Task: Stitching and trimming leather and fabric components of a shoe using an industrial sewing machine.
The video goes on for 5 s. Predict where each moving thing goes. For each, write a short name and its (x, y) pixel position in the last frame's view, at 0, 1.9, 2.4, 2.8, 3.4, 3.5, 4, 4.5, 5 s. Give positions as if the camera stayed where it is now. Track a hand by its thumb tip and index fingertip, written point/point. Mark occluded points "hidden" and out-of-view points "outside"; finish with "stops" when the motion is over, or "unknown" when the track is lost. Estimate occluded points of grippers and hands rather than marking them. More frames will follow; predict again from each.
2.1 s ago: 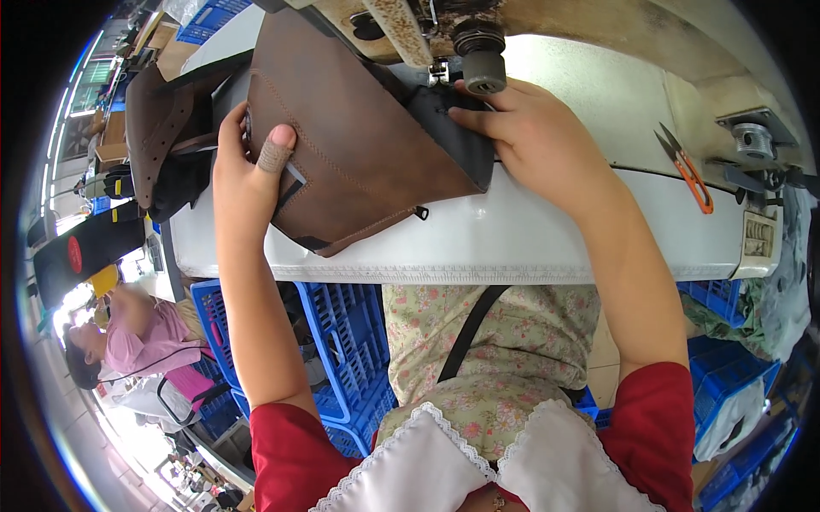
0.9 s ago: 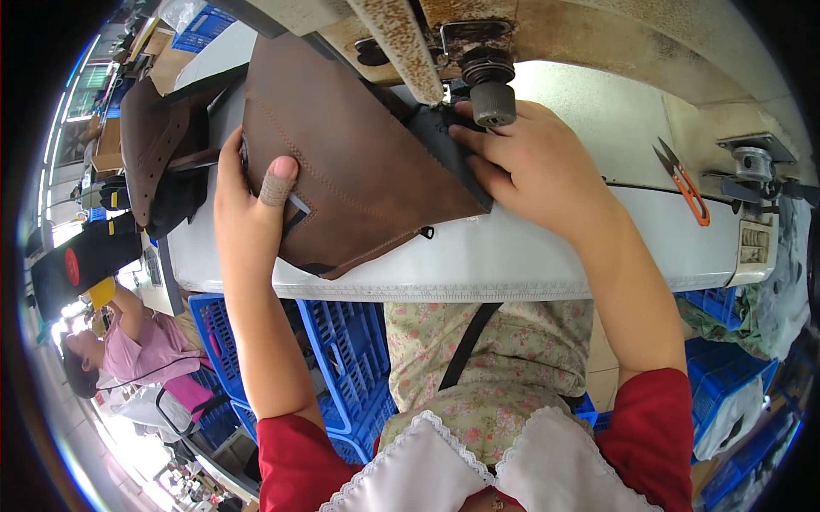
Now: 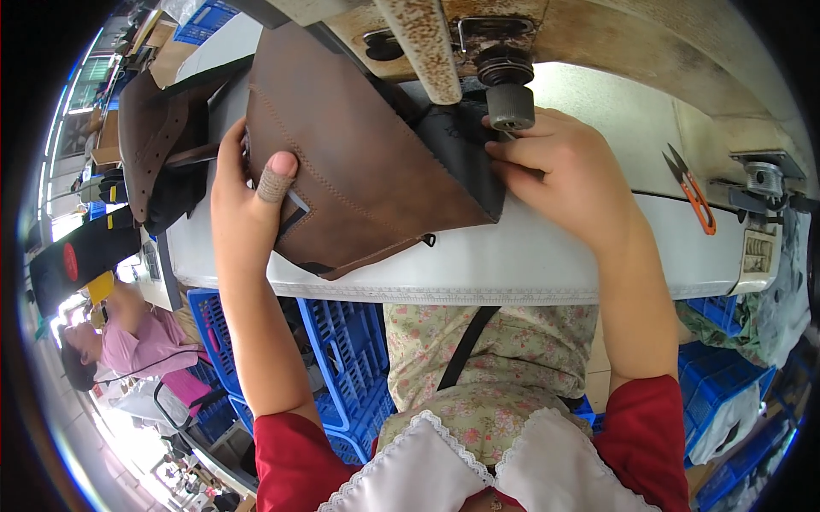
brown leather boot upper: (350, 163) (348, 159) (346, 164) (346, 169) (338, 168) (337, 170) (337, 156) (333, 149) (331, 146)
right hand: (511, 168)/(500, 152) (497, 158)/(485, 134) (475, 111)/(489, 89) (474, 112)/(486, 93) (488, 105)/(492, 93) (482, 104)/(493, 96) (471, 111)/(501, 109) stops

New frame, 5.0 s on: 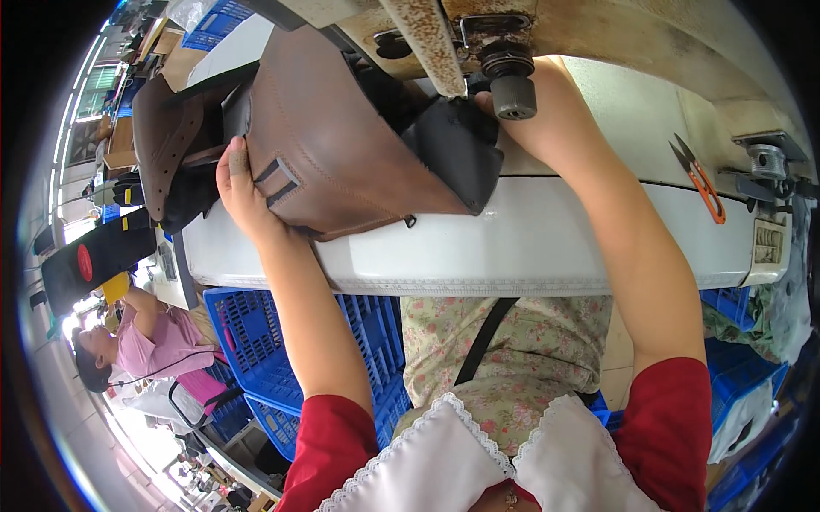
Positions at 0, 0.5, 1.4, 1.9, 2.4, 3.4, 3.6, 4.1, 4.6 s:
brown leather boot upper: (346, 143) (336, 179) (258, 242) (260, 263) (274, 263) (282, 260) (281, 262) stops
left hand: (234, 149)/(241, 140) (220, 211)/(233, 200) (166, 294)/(189, 258) (179, 314)/(205, 283) (182, 313)/(213, 291) (184, 307)/(216, 292) (182, 308)/(214, 294) (182, 308)/(214, 296) (188, 307)/(219, 300)
right hand: (483, 105)/(511, 102) (481, 147)/(513, 141) (335, 302)/(327, 276) (369, 331)/(329, 300) (388, 293)/(352, 265) (397, 273)/(351, 237) (397, 276)/(349, 240) (365, 266)/(332, 247) (372, 258)/(327, 241)

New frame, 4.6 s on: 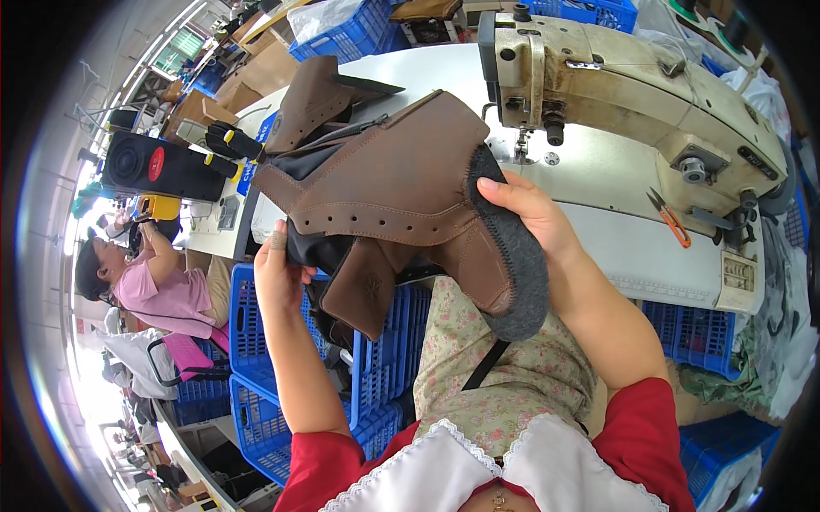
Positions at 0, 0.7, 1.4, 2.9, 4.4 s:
brown leather boot upper: (402, 201) (401, 202) (413, 215) (420, 194) (429, 160)
left hand: (276, 221)/(302, 231) (276, 218)/(302, 226) (288, 212)/(312, 222) (314, 142)/(318, 172) (459, 266)/(486, 196)
right hand: (484, 182)/(457, 176) (479, 177)/(452, 176) (483, 168)/(461, 166) (468, 183)/(468, 176) (496, 187)/(499, 157)

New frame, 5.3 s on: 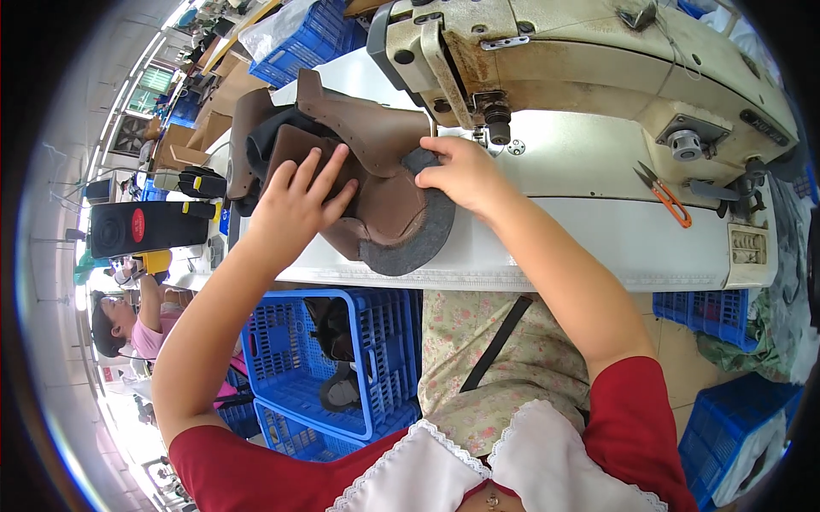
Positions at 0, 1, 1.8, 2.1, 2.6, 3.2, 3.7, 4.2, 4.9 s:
brown leather boot upper: (359, 173) (384, 210) (405, 225) (414, 225) (432, 215) (435, 213) (437, 209) stops
left hand: (318, 207)/(352, 181) (395, 276)/(380, 255) (432, 181)/(420, 148) (442, 167)/(415, 154) (461, 151)/(427, 126) (469, 137)/(458, 118) (460, 135)/(460, 122) (463, 134)/(445, 123) (447, 126)/(441, 110)
right hand: (418, 181)/(423, 143) (449, 205)/(444, 162) (480, 207)/(461, 175) (484, 210)/(469, 194) (500, 190)/(484, 179) (496, 193)/(495, 177) (500, 184)/(497, 171) (503, 179)/(502, 163) (496, 159)/(515, 156)

